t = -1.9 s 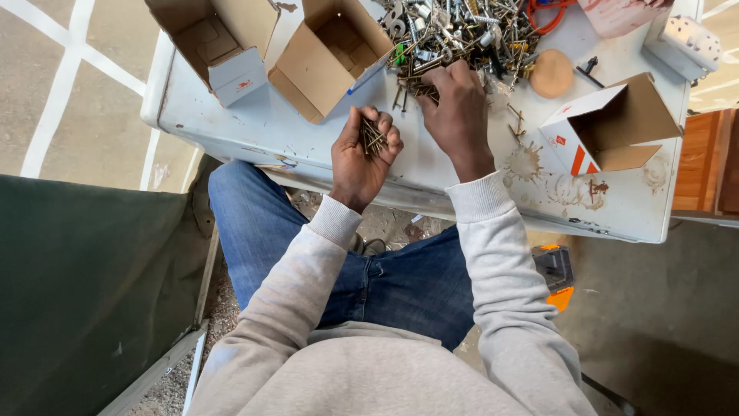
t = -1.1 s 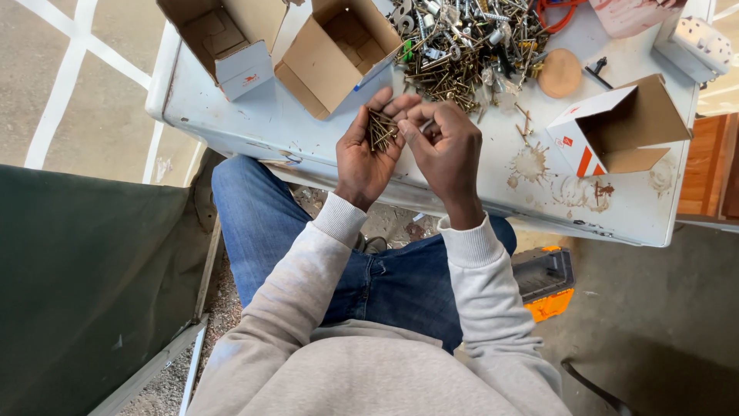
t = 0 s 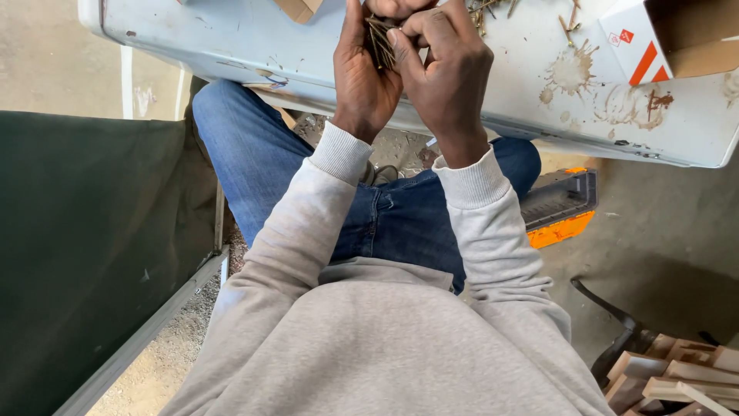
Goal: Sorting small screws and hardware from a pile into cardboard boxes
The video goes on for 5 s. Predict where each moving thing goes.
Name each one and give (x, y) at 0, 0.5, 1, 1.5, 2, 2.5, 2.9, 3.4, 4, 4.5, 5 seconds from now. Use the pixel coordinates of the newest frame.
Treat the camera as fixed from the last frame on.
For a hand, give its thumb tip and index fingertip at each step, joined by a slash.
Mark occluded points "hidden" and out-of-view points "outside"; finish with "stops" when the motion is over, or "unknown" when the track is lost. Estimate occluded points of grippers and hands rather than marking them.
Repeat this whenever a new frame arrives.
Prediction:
handful of brass screws: (380, 43) (380, 48) (379, 54) (379, 61) (393, 44) (385, 42) (394, 35) (391, 40) (391, 41) (390, 39) (398, 38)
left hand: (349, 3)/(386, 1) (341, 4)/(372, 41) outside/(362, 46) outside/(374, 46) outside outside outside outside outside outside outside
right hand: (395, 27)/(406, 37) (378, 45)/(382, 44) (484, 42)/(479, 47) (481, 12)/(489, 14) (466, 0)/outside outside/(493, 6) outside outside outside outside outside

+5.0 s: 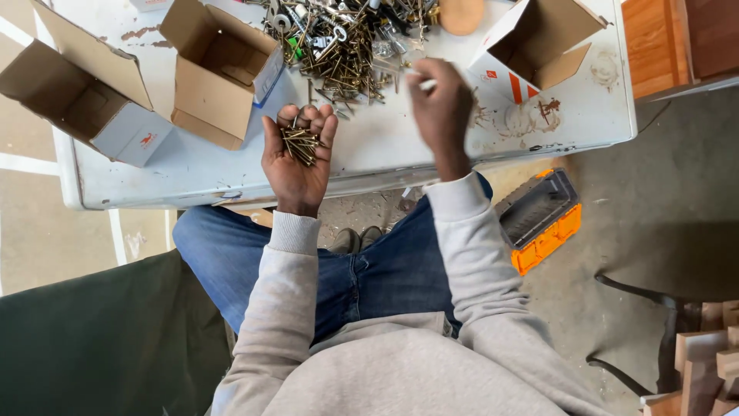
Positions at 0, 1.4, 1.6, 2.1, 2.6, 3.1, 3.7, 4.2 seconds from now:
handful of brass screws: (300, 143) (303, 147) (304, 147) (302, 135) (300, 145) (303, 142) (292, 141) (284, 147)
left hand: (266, 120)/(294, 114) (268, 120)/(304, 117) (269, 122)/(303, 119) (267, 111)/(300, 92) (262, 121)/(296, 121) (266, 115)/(299, 98) (259, 116)/(294, 123) (256, 117)/(287, 135)
right hand: (413, 73)/(415, 64) (436, 78)/(444, 84) (426, 70)/(427, 76) (323, 116)/(326, 112) (457, 75)/(460, 78) (408, 107)/(405, 100) (407, 105)/(407, 105) (346, 106)/(353, 104)

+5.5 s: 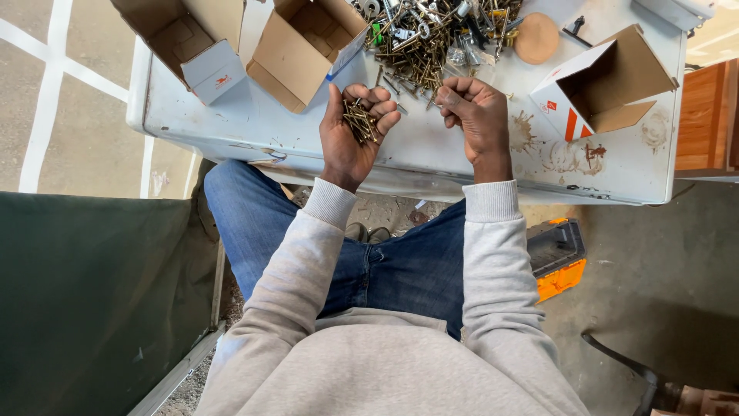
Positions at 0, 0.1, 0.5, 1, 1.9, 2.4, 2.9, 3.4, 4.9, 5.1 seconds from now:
left hand: (332, 86)/(368, 95) (332, 85)/(369, 91) (329, 83)/(362, 92) (334, 86)/(361, 104) (335, 87)/(374, 73) (336, 84)/(376, 72) (335, 83)/(375, 68) (342, 84)/(377, 64) (341, 85)/(375, 74) (339, 89)/(367, 79)
right hand: (439, 91)/(442, 88) (436, 91)/(440, 86) (430, 81)/(431, 82) (430, 79)/(437, 80) (463, 84)/(469, 70) (446, 81)/(445, 77) (447, 81)/(451, 83) (457, 76)/(457, 80) (419, 84)/(421, 78) (385, 101)/(385, 84)

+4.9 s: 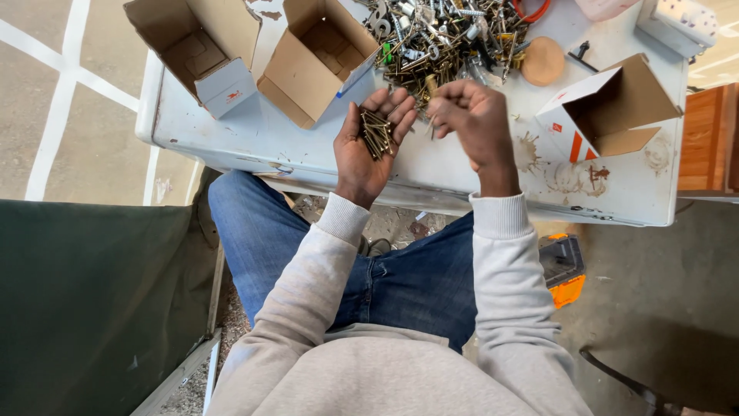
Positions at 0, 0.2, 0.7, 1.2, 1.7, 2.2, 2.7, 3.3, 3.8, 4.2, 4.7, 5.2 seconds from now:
handful of brass screws: (376, 132) (373, 131) (368, 138) (363, 140) (364, 141) (366, 139) (372, 134) (371, 139) (373, 136) (365, 139) (370, 135) (454, 149)
left hand: (352, 103)/(386, 94) (350, 106)/(378, 97) (346, 102)/(375, 114) (347, 103)/(370, 129) (349, 104)/(372, 130) (345, 105)/(375, 120) (346, 106)/(378, 106) (359, 112)/(376, 108) (352, 108)/(379, 94) (344, 108)/(368, 118) (349, 107)/(380, 99) (460, 90)/(456, 127)
right hand: (430, 105)/(432, 99) (397, 122)/(397, 105) (447, 102)/(451, 103) (453, 93)/(455, 103) (435, 99)/(446, 112) (470, 92)/(468, 92) (410, 100)/(410, 101) (444, 114)/(442, 120) (418, 104)/(413, 111) (421, 99)/(422, 106) (407, 116)/(407, 122) (632, 149)/(628, 156)

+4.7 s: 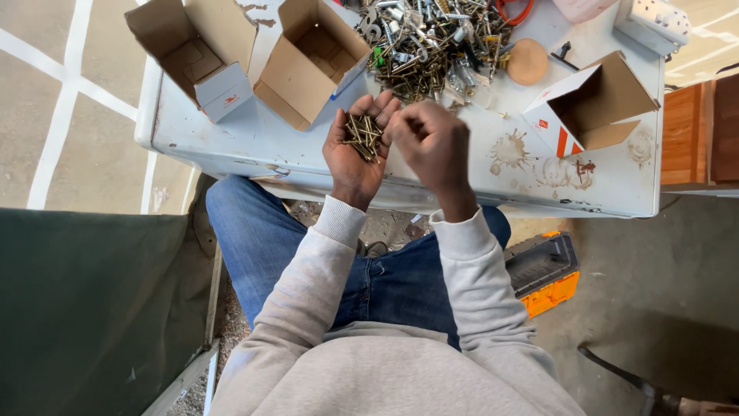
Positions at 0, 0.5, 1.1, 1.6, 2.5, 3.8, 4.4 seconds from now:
handful of brass screws: (363, 135) (443, 146) hidden hidden hidden hidden hidden
white cardboard box with orange stripes: (587, 109) (587, 109) (578, 112) (566, 115) (571, 120) stops
left hand: (341, 109)/(370, 100) (447, 90)/(444, 125) (622, 135)/(604, 123) (639, 115)/(618, 119) (409, 103)/(409, 126) (390, 114)/(396, 131) (378, 96)/(395, 92)
right hand: (397, 115)/(397, 120) (611, 143)/(607, 150) (621, 147)/(618, 145) (613, 149)/(607, 152) (628, 144)/(631, 148) (449, 97)/(462, 107) (454, 88)/(457, 91)

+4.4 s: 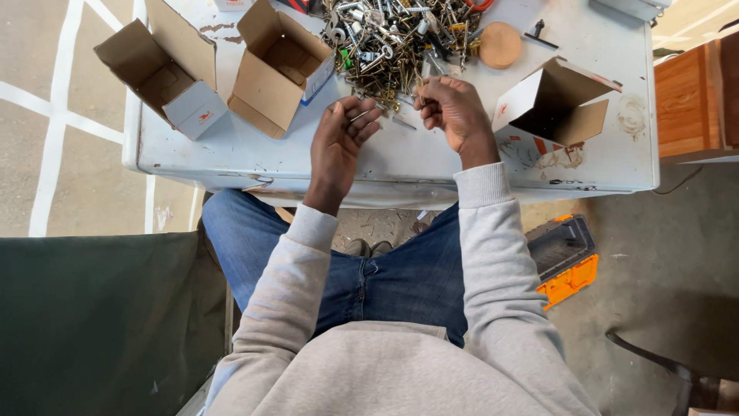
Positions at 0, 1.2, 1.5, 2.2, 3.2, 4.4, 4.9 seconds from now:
small bunch of brass screws: (359, 116) (338, 119) (341, 118) (333, 119) (323, 121) stops
left hand: (339, 107)/(356, 101) (305, 105)/(341, 84) (307, 103)/(343, 86) (304, 105)/(334, 92) (292, 108)/(321, 92) (296, 107)/(322, 91) (292, 107)/(316, 108)
right hand: (417, 90)/(421, 92) (428, 95)/(432, 94) (367, 97)/(370, 93) (394, 91)/(394, 93) (369, 97)/(371, 99) (345, 66)/(354, 81) (368, 90)/(359, 86)

